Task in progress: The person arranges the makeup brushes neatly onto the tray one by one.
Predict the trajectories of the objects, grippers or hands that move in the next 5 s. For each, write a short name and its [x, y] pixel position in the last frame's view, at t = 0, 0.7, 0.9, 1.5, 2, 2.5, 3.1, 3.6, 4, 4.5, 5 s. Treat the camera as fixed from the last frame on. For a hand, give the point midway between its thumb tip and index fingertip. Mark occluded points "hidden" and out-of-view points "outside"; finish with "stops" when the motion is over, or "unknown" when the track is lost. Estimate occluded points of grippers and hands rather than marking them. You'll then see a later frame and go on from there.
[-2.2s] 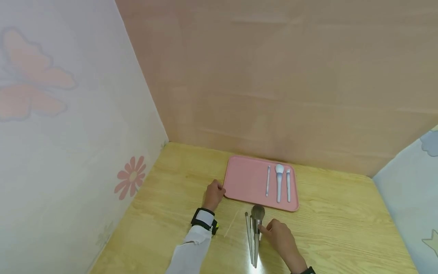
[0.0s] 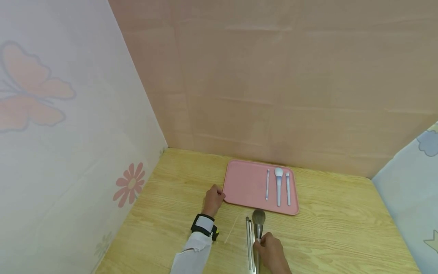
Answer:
large brown powder brush: [258, 237] [258, 229] [259, 226] [259, 215] [259, 208] [258, 201] [259, 192] [258, 186] [257, 184] [256, 182] [257, 180]
right hand: [263, 247] [263, 238] [264, 234] [263, 222] [263, 215] [262, 207] [263, 198] [262, 192] [261, 190] [260, 187] [260, 186]

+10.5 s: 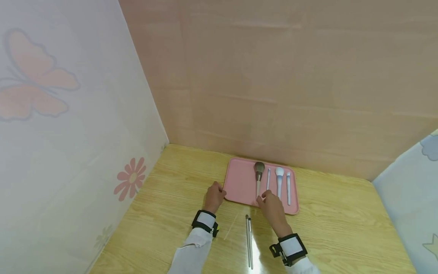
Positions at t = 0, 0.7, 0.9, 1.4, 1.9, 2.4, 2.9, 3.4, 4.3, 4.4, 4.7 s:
slim dark-tipped makeup brush: [250, 243] [250, 243] [250, 243] [250, 243] [250, 243] [250, 244] [250, 244] [253, 244] [256, 239] [257, 236] [258, 230]
right hand: [265, 200] [265, 226] [261, 236] [257, 247] [256, 251] [256, 252] [254, 251] [257, 252] [259, 248] [260, 245] [262, 239]

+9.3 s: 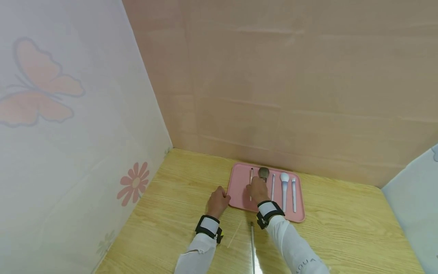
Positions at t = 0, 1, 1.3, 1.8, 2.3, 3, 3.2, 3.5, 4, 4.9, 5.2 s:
right hand: [254, 189] [255, 188] [255, 188] [255, 187] [254, 187] [254, 188] [254, 189] [255, 190] [255, 194] [265, 208] [268, 217]

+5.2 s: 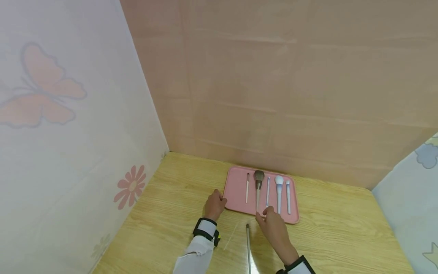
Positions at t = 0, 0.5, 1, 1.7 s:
right hand: [264, 218] [263, 233] [258, 246] [253, 262]

